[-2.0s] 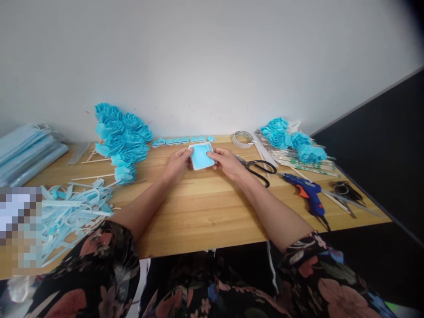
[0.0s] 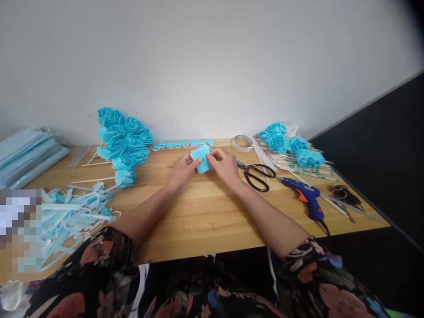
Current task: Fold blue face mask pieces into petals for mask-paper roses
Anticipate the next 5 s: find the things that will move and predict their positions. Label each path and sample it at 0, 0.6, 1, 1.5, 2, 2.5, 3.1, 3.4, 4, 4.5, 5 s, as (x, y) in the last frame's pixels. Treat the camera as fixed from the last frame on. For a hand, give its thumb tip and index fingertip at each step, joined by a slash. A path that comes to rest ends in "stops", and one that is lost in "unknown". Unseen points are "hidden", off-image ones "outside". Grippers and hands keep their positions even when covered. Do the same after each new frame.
stack of blue face mask squares: (201, 159) (204, 160) (203, 160) (203, 162) (202, 159) (206, 166) (214, 150) (201, 159) (199, 170) (202, 161) (201, 165)
left hand: (205, 158)/(201, 153) (205, 159)/(198, 159) (203, 157)/(199, 155) (202, 156)/(199, 157) (201, 157)/(196, 161) (202, 163)/(199, 161) (206, 216)/(205, 218) (159, 247)/(164, 238) (195, 166)/(190, 167) (195, 154)/(191, 158) (196, 157)/(195, 161)
right hand: (208, 155)/(211, 160) (202, 162)/(200, 155) (204, 159)/(205, 160) (207, 154)/(212, 162) (206, 156)/(208, 160) (206, 165)/(204, 163) (217, 150)/(219, 151) (204, 160)/(203, 157) (203, 169)/(200, 167) (203, 171)/(201, 157) (204, 162)/(201, 160)

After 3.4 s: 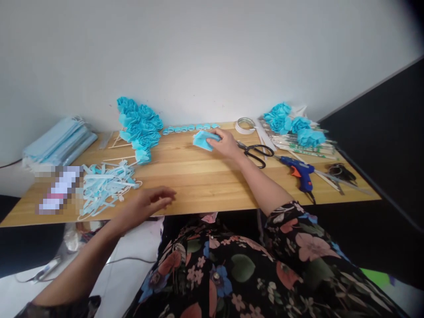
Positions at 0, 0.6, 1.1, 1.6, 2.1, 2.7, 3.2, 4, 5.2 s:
stack of blue face mask squares: (205, 140) (203, 149) (205, 141) (204, 144) (203, 154) (265, 103) (258, 98) (208, 152) (202, 147)
left hand: (172, 201)/(175, 198) (199, 145)/(195, 147) (198, 134)/(196, 138) (200, 137)/(199, 141) (201, 143)/(200, 146) (198, 142)/(199, 142) (199, 142)/(200, 139) (205, 150)/(202, 135) (205, 143)/(203, 149)
right hand: (207, 141)/(207, 139) (206, 148)/(204, 146) (205, 150)/(205, 138) (206, 141)/(205, 140) (208, 150)/(209, 152) (265, 103)/(270, 111) (256, 97)/(260, 104) (207, 147)/(212, 149) (209, 145)/(210, 144)

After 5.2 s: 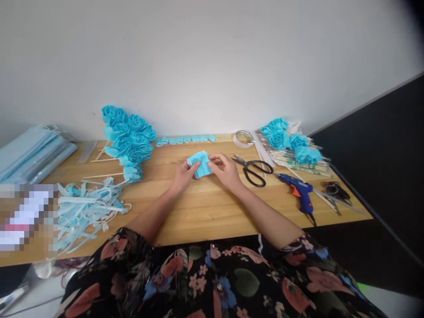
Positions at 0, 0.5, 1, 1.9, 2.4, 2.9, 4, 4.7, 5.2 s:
stack of blue face mask squares: (200, 164) (204, 165) (203, 163) (205, 170) (205, 164) (201, 168) (206, 171) (204, 172) (206, 166)
left hand: (204, 161)/(201, 165) (210, 168)/(205, 170) (203, 164)/(205, 165) (202, 170)/(202, 167) (203, 165)/(196, 164) (204, 165)/(196, 166) (202, 170)/(202, 173) (206, 168)/(200, 169) unknown
right hand: (209, 163)/(209, 160) (209, 162)/(211, 158) (207, 166)/(206, 162) (209, 172)/(207, 167) (212, 162)/(213, 152) (204, 170)/(206, 156) (208, 167)/(207, 169) (207, 168)/(208, 170) (211, 161)/(210, 161)

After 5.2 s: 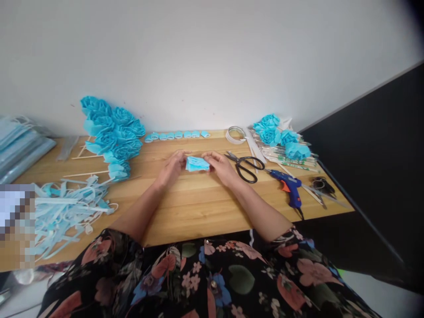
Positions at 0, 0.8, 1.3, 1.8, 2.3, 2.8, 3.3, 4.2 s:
stack of blue face mask squares: (197, 163) (195, 162) (204, 163) (193, 155) (196, 162) (196, 163) (196, 167) (194, 160)
right hand: (203, 158)/(201, 159) (198, 162)/(198, 162) (207, 161)/(207, 161) (196, 157)/(198, 157) (199, 163)/(201, 160) (197, 165)/(200, 162) (198, 161)/(200, 162) (200, 159)/(202, 161)

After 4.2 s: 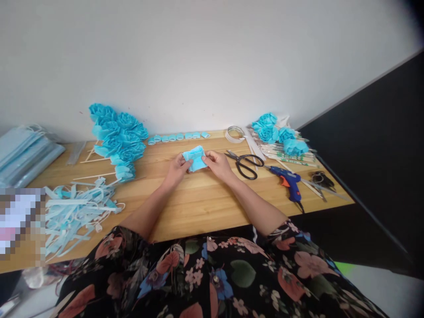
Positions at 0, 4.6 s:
stack of blue face mask squares: (195, 159) (205, 160)
left hand: (196, 160)/(190, 160) (128, 274)/(142, 260)
right hand: (201, 158)/(203, 160) (212, 160)/(214, 164)

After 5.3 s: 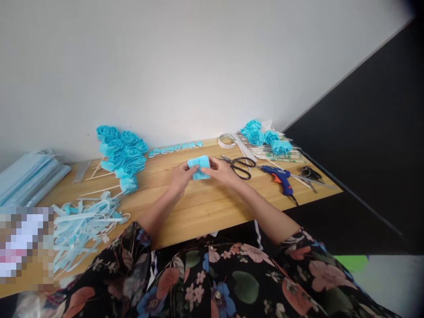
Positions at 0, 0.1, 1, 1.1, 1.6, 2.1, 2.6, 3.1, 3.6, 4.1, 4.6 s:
left hand: (201, 165)/(200, 165) (200, 163)/(199, 164) (192, 164)/(194, 164) (192, 164)/(195, 165) (186, 161)/(190, 169) (188, 162)/(190, 172) (186, 160)/(197, 166) (192, 164)/(192, 162) (193, 165)/(192, 166) (197, 172)/(193, 159) (195, 173)/(190, 157)
right hand: (202, 169)/(200, 164) (201, 166)/(202, 165) (199, 163)/(202, 163) (201, 162)/(203, 164) (206, 156)/(208, 159) (199, 165)/(201, 168) (198, 161)/(201, 163) (199, 159)/(202, 162) (198, 166)/(199, 164) (198, 172)/(196, 161) (199, 172)/(196, 165)

